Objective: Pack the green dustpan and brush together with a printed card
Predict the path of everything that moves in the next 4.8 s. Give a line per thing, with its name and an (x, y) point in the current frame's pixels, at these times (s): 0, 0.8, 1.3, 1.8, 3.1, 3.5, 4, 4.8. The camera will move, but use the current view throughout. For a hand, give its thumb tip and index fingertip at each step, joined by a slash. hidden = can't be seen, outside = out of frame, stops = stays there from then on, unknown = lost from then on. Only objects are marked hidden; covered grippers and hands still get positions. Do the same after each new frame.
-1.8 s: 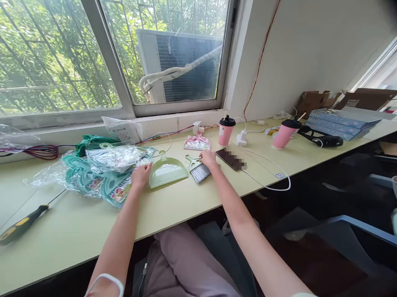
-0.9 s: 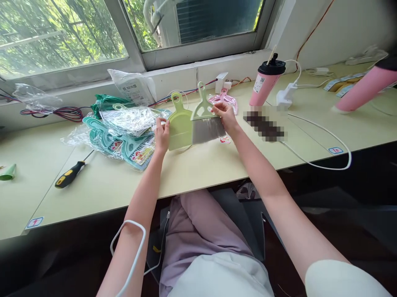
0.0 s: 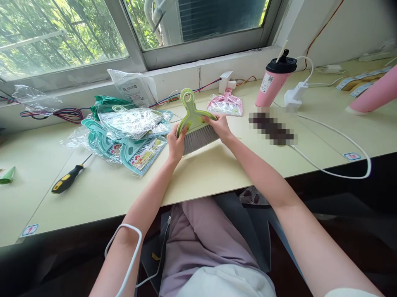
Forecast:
green plastic dustpan: (196, 124) (195, 120) (179, 124) (177, 119) (183, 118) (181, 120) (186, 120) (187, 119)
green hand brush with grey bristles: (198, 129) (198, 127) (179, 127) (179, 121) (182, 120) (184, 123) stops
colourful printed card: (227, 142) (227, 142) (227, 142) (221, 138) (198, 121) (200, 108) (195, 116) (195, 119)
left hand: (185, 126)/(187, 126) (185, 127)/(186, 131) (169, 123)/(167, 123) (175, 124)/(166, 125) (189, 128)/(172, 121) (184, 125)/(173, 124) (184, 125)/(176, 123) (190, 130)/(175, 121)
right hand: (199, 116)/(204, 123) (201, 117)/(203, 121) (222, 135)/(224, 124) (223, 142)/(224, 132) (197, 120)/(204, 128) (205, 114)/(207, 124) (198, 119)/(203, 130) (200, 119)/(209, 132)

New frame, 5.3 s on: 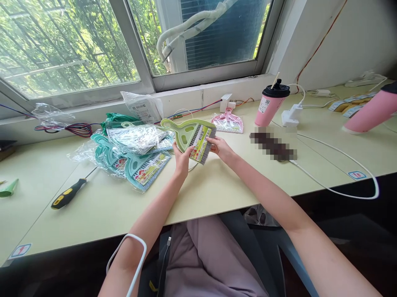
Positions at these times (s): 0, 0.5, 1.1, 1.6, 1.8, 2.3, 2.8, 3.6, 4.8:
green plastic dustpan: (194, 137) (194, 135) (193, 134) (194, 135) (195, 135) (206, 129) (205, 132) (214, 125) (199, 136)
green hand brush with grey bristles: (192, 138) (193, 137) (192, 136) (193, 137) (194, 136) (206, 131) (204, 134) (213, 127) (198, 138)
colourful printed card: (200, 143) (202, 140) (202, 139) (203, 139) (203, 139) (213, 133) (212, 134) (221, 127) (206, 137)
clear plastic bag: (140, 138) (140, 138) (140, 138) (140, 138) (140, 138) (137, 139) (136, 138) (155, 140) (158, 141)
left hand: (193, 146)/(181, 138) (197, 146)/(180, 135) (196, 145)/(180, 137) (197, 146)/(181, 138) (196, 144)/(183, 138) (162, 146)/(155, 137) (160, 146)/(154, 137) (153, 144)/(159, 139) (161, 143)/(163, 142)
right hand: (204, 138)/(204, 138) (208, 133)/(205, 136) (202, 140)/(200, 139) (202, 141)/(201, 139) (203, 141)/(202, 139) (213, 135)/(214, 134) (211, 137)/(212, 135) (220, 131)/(221, 128) (208, 140)/(207, 138)

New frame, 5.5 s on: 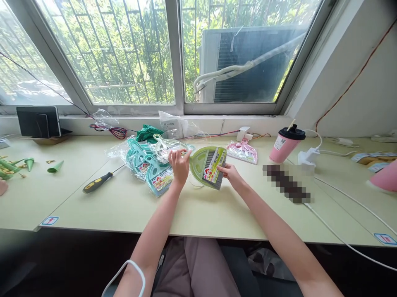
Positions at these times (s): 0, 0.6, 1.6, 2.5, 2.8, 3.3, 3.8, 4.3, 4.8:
green plastic dustpan: (207, 165) (212, 158) (210, 160) (207, 163) (205, 167) (200, 174) (195, 176) (224, 151) (222, 153)
green hand brush with grey bristles: (207, 166) (212, 159) (210, 161) (207, 164) (206, 167) (200, 174) (196, 177) (225, 152) (222, 155)
colourful printed card: (214, 165) (218, 161) (217, 163) (215, 164) (214, 167) (209, 172) (204, 175) (231, 155) (227, 157)
clear plastic bag: (188, 140) (193, 139) (175, 170) (173, 176) (169, 181) (169, 188) (183, 178) (218, 144) (216, 145)
left hand: (187, 155)/(193, 150) (194, 154)/(198, 152) (179, 147)/(193, 144) (182, 148)/(192, 144) (173, 147)/(186, 143) (183, 149)/(186, 149) (196, 171)/(201, 174) (206, 157)/(208, 159) (208, 160)/(207, 166)
right hand: (215, 166)/(215, 165) (219, 162)/(218, 161) (217, 164)/(215, 162) (216, 166)/(215, 164) (214, 168)/(213, 167) (211, 173)/(208, 172) (207, 176)/(203, 174) (229, 159)/(230, 157) (226, 159)/(228, 159)

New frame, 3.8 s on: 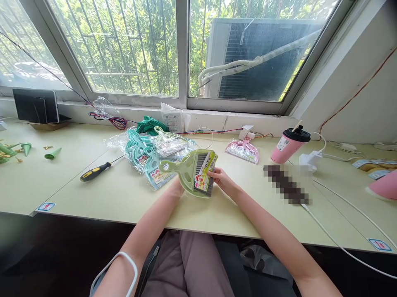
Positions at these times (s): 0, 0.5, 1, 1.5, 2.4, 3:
green plastic dustpan: (195, 172) (226, 148) (223, 151) (229, 148) (229, 146) (218, 151)
green hand brush with grey bristles: (195, 172) (227, 150) (223, 152) (229, 149) (228, 148) (218, 153)
colourful printed card: (204, 172) (233, 153) (228, 155) (233, 155) (231, 154) (220, 158)
clear plastic bag: (183, 173) (220, 141) (218, 142) (225, 144) (223, 142) (212, 148)
left hand: (196, 166)/(201, 170) (207, 153)/(209, 156) (209, 156)/(207, 162) (212, 166)/(209, 172) (214, 161)/(208, 154) (208, 159)/(211, 149)
right hand: (207, 172)/(203, 171) (230, 157)/(232, 155) (228, 157)/(229, 157) (231, 156)/(233, 157) (230, 156)/(230, 155) (217, 162)/(219, 162)

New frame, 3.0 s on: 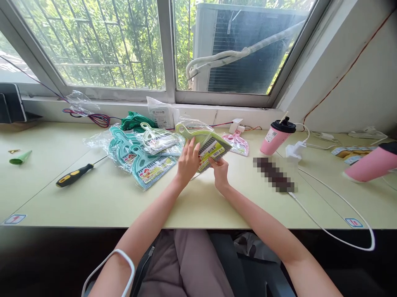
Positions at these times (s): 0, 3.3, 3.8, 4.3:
green plastic dustpan: (208, 146) (195, 154) (208, 144) (210, 145)
green hand brush with grey bristles: (208, 148) (196, 156) (209, 146) (210, 147)
colourful printed card: (211, 153) (201, 160) (213, 152) (214, 153)
clear plastic bag: (202, 143) (193, 152) (208, 143) (210, 144)
right hand: (208, 157)/(209, 157) (203, 162)/(201, 159) (215, 153)/(213, 151) (222, 149)/(220, 152)

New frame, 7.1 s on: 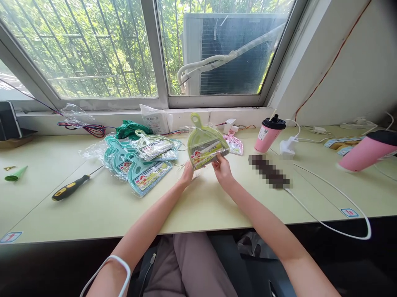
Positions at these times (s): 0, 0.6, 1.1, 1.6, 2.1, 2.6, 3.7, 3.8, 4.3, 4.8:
green plastic dustpan: (206, 144) (216, 142) (222, 140) (209, 145) (205, 145) (203, 150) (198, 149) (189, 145) (188, 149) (190, 152)
green hand brush with grey bristles: (206, 147) (216, 145) (222, 143) (209, 147) (205, 146) (203, 152) (199, 150) (190, 146) (189, 151) (190, 154)
colourful printed card: (207, 153) (217, 150) (222, 148) (211, 151) (208, 152) (207, 155) (202, 155) (193, 150) (191, 155) (193, 158)
clear plastic bag: (206, 147) (216, 147) (221, 145) (209, 147) (205, 146) (203, 152) (198, 150) (189, 146) (188, 150) (190, 154)
right hand: (215, 150)/(215, 152) (225, 150)/(226, 154) (229, 152)/(230, 152) (221, 154)/(220, 154) (215, 153)/(215, 153) (212, 154)/(213, 154) (211, 154)/(210, 156) (212, 152)/(209, 154) (207, 155)/(208, 146) (207, 155)/(208, 155)

